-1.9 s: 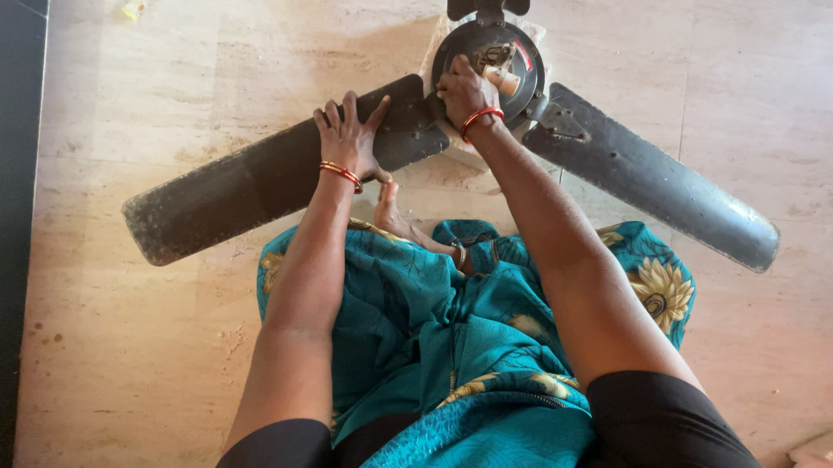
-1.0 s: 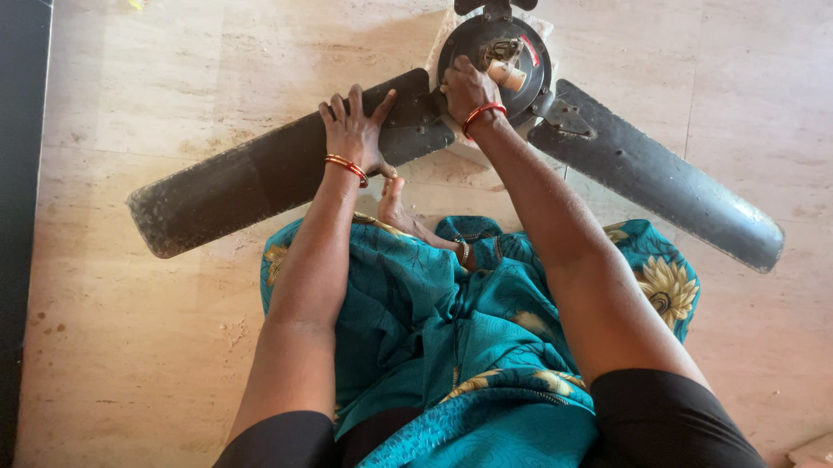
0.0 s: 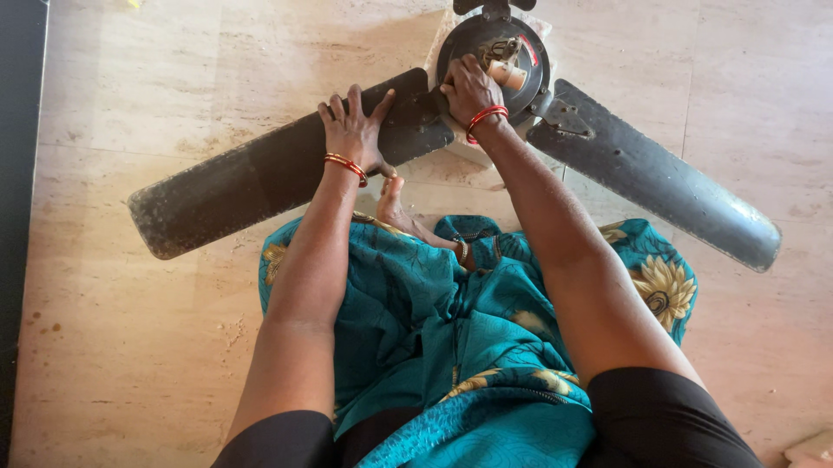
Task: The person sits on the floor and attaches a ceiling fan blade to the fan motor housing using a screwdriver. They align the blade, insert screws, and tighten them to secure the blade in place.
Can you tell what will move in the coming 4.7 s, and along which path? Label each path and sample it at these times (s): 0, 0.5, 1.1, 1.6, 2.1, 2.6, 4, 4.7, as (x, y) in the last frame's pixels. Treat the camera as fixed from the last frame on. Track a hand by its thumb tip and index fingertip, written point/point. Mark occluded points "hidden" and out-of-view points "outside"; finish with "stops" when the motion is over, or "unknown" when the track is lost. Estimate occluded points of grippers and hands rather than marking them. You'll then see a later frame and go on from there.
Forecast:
right hand: (442, 87)/(448, 76) (437, 92)/(451, 75) (443, 85)/(452, 79) (441, 86)/(452, 80) (439, 85)/(452, 83) (439, 88)/(449, 80) (516, 184)/(512, 172) (493, 142)/(490, 142)

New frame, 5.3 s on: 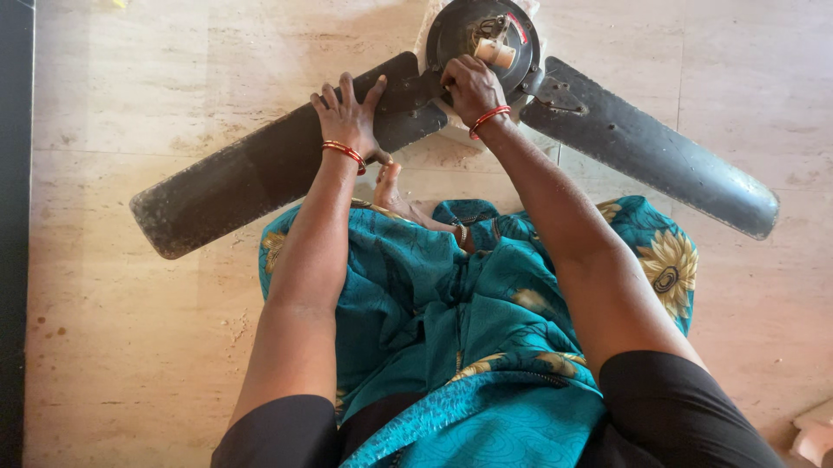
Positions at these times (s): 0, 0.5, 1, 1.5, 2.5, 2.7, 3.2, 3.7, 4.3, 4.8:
black ceiling fan blade: (284, 157) (284, 157) (286, 160) (289, 161) (301, 157) (298, 156) (288, 166) stops
left hand: (386, 162)/(381, 75) (387, 165)/(381, 74) (389, 167)/(382, 74) (386, 168)/(380, 75) (402, 157)/(399, 64) stops
right hand: (453, 85)/(449, 80) (445, 85)/(443, 83) (440, 88)/(434, 82) (442, 89)/(437, 82) (433, 85)/(430, 80) (428, 89)/(430, 83) (433, 93)/(435, 86) (439, 86)/(440, 79) stops

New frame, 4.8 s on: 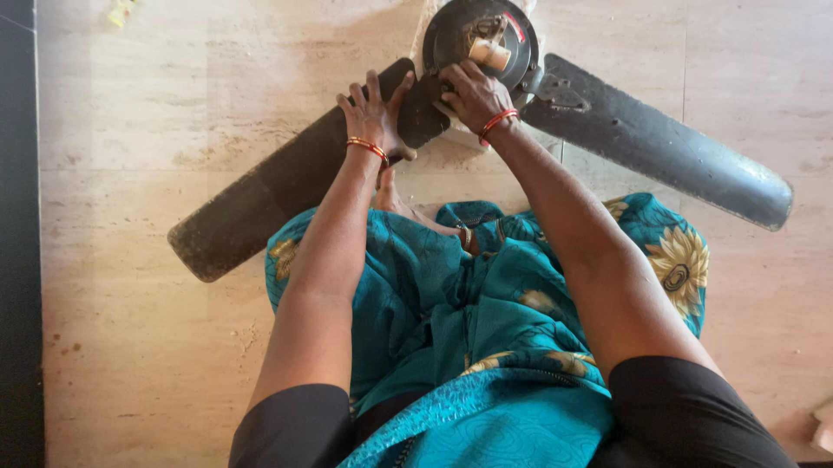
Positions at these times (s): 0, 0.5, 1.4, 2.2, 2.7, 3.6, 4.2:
black ceiling fan blade: (301, 173) (301, 173) (301, 174) (304, 174) (309, 173) (325, 171) (403, 195)
left hand: (411, 163)/(408, 72) (411, 164)/(407, 75) (409, 163)/(405, 73) (408, 161)/(404, 72) (411, 163)/(404, 72) (414, 161)/(407, 73) (429, 120)/(404, 58)
right hand: (445, 98)/(451, 85) (440, 95)/(446, 88) (433, 94)/(444, 86) (437, 94)/(446, 84) (436, 94)/(442, 87) (497, 142)/(502, 127) (526, 198)/(548, 179)

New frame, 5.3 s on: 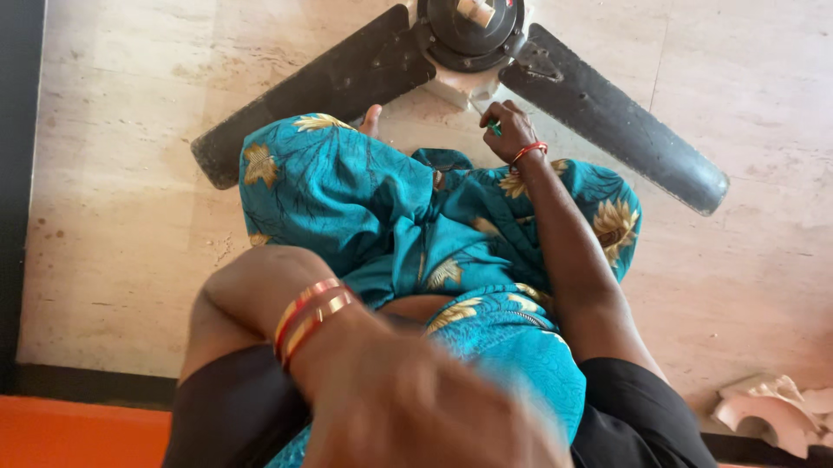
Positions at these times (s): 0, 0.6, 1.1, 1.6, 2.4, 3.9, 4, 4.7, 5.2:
black ceiling fan blade: (310, 99) (310, 99) (285, 87) (271, 85) (260, 85) (260, 81) stops
green-handled screwdriver: (489, 124) (506, 102) (454, 5) outside outside outside outside outside outside
left hand: outside/(543, 460) (352, 66)/(369, 39) (389, 109)/(360, 14) (389, 106)/(366, 7) (388, 110)/outside (387, 102)/outside stops
right hand: (490, 132)/(486, 125) (513, 108)/(510, 91) (485, 16)/(477, 7) outside outside outside outside outside outside

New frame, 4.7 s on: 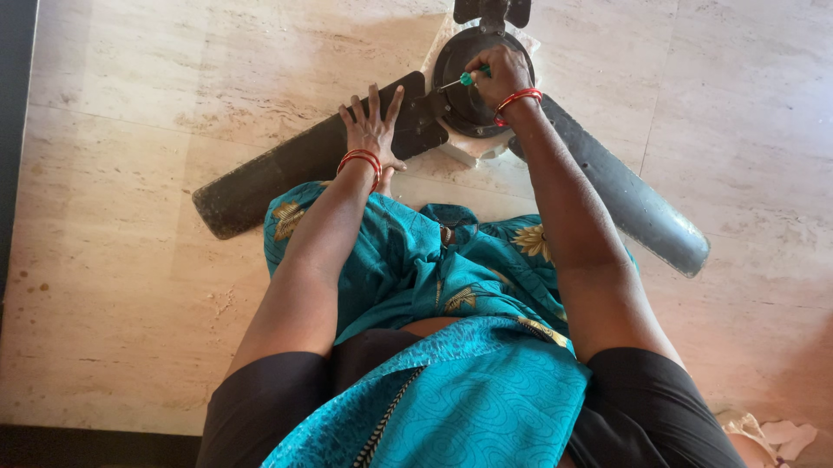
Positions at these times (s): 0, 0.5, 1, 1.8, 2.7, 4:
right hand: (476, 75)/(471, 70) (472, 74)/(466, 72) (460, 79)/(453, 70) (475, 74)/(471, 65) (467, 82)/(459, 75) (449, 69)/(458, 40)

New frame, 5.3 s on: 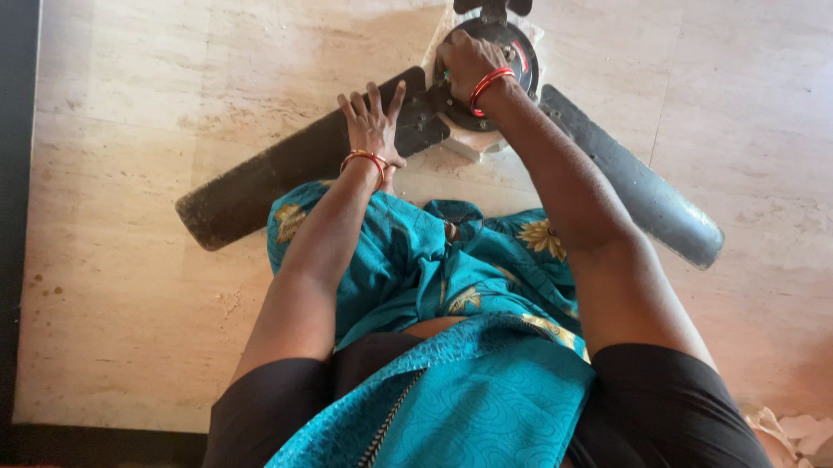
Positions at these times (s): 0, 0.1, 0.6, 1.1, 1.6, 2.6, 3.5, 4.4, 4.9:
green-handled screwdriver: (446, 75) (446, 75) (445, 78) (445, 73) (463, 68) (467, 93) (457, 93) stops
right hand: (451, 75)/(444, 69) (451, 73)/(447, 64) (442, 83)/(451, 65) (441, 72)/(454, 66) (453, 67)/(465, 63) (467, 98)/(469, 85) (461, 94)/(450, 63) (456, 79)/(465, 52) (444, 80)/(458, 55)

